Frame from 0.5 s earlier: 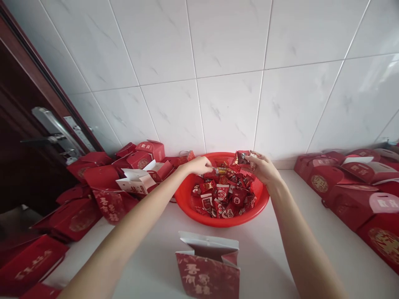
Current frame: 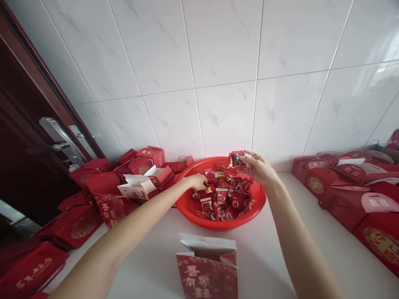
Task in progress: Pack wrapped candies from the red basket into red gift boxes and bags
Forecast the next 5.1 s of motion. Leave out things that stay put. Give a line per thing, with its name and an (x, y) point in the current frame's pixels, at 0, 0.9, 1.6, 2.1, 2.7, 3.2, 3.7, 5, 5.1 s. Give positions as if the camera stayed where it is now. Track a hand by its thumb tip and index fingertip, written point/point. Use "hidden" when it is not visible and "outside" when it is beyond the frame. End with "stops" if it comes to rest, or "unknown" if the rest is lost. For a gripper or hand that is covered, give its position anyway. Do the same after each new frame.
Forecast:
handful of wrapped candies: (239, 161) (244, 154) (239, 161) (242, 165) stops
left hand: (204, 190)/(206, 189) (212, 191)/(216, 188) (210, 191)/(213, 189) (221, 190)/(225, 187) (219, 194)/(223, 193) (231, 179)/(222, 178) (227, 165)/(230, 159) (222, 179)/(227, 176) (227, 170)/(229, 165)
right hand: (238, 157)/(243, 158) (245, 148)/(249, 148) (234, 157)/(239, 157) (238, 161)/(243, 160) stops

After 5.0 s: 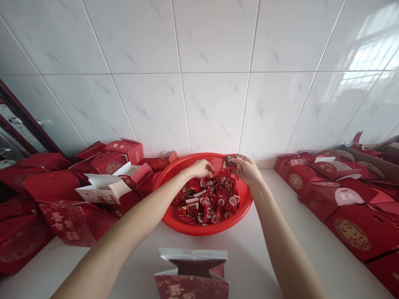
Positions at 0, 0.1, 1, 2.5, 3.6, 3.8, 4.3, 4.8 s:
left hand: (209, 177)/(214, 174) (214, 168)/(217, 162) (214, 169)/(215, 153) (192, 219)/(207, 214) (185, 178)/(192, 167) (187, 174)/(190, 161) (189, 173)/(194, 156) (190, 226)/(190, 213)

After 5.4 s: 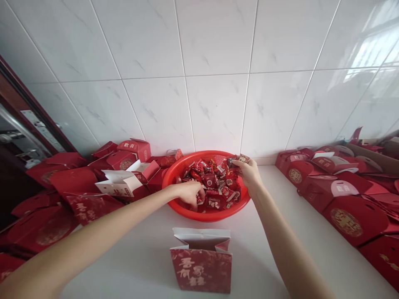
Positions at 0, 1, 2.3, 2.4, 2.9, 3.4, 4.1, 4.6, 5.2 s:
left hand: (194, 211)/(200, 205) (201, 184)/(207, 182) (195, 193)/(195, 190) (196, 192)/(197, 190) (199, 188)/(204, 183) (226, 201)/(232, 198) (211, 181)/(219, 180) (215, 194)/(219, 193) (223, 197)/(218, 193)
right hand: (231, 161)/(234, 158) (231, 161)/(234, 157) (229, 160)/(234, 157) (229, 160)/(233, 158) (229, 160)/(234, 158) (238, 156)/(242, 155) stops

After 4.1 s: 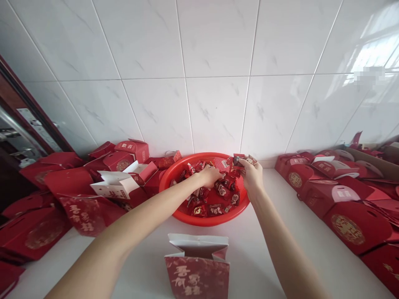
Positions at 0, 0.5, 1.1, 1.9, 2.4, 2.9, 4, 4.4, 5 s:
handful of wrapped candies: (240, 161) (240, 161) (239, 161) (239, 161) (240, 162) (234, 157) (205, 225) (209, 231) (205, 229)
red floral gift bag with gold characters: (198, 272) (198, 272) (198, 272) (198, 272) (198, 272) (198, 272) (201, 279) (201, 281) (202, 284)
left hand: (209, 183)/(218, 182) (214, 197)/(217, 196) (222, 200)/(216, 197) (209, 198)/(213, 195) (217, 179)/(215, 181) (179, 245)/(186, 250) (188, 289)/(191, 236) (187, 289)/(200, 232) outside/(200, 237)
right hand: (237, 158)/(241, 157) (237, 158)/(242, 158) (237, 159)/(241, 158) (236, 158)/(242, 158) (236, 158)/(241, 158) (230, 153)/(233, 149) (200, 237)/(184, 238) (200, 244)/(185, 248) (198, 250)/(192, 245)

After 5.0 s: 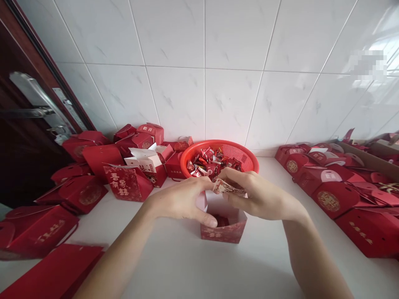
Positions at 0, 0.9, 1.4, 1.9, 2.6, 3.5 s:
handful of wrapped candies: (226, 189) (231, 225) hidden hidden hidden hidden
red floral gift bag with gold characters: (223, 223) (228, 226) (224, 206) (220, 195) (240, 208) (241, 215)
left hand: (218, 226)/(221, 196) (223, 225)/(226, 206) (219, 188)/(221, 187) (215, 171)/(219, 170) (233, 185)/(228, 154) (236, 198)/(238, 195)
right hand: (226, 195)/(222, 193) (240, 209)/(229, 209) (283, 167)/(275, 162) (240, 182)/(233, 173) (258, 191)/(267, 204) (262, 194)/(256, 200)

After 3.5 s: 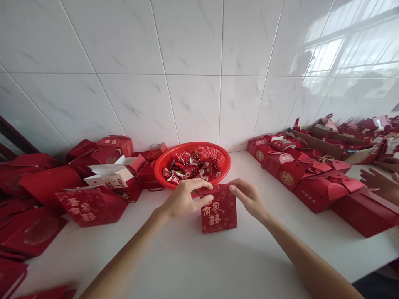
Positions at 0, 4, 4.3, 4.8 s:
plain red gift bag with oval window: (50, 293) (199, 215) (194, 213) (193, 218)
left hand: (210, 194)/(213, 191) (204, 216)/(182, 181) (185, 203)/(178, 182) (172, 169)/(178, 169)
right hand: (230, 185)/(228, 192) (204, 196)/(211, 193) (201, 185)/(212, 191) (202, 171)/(211, 180)

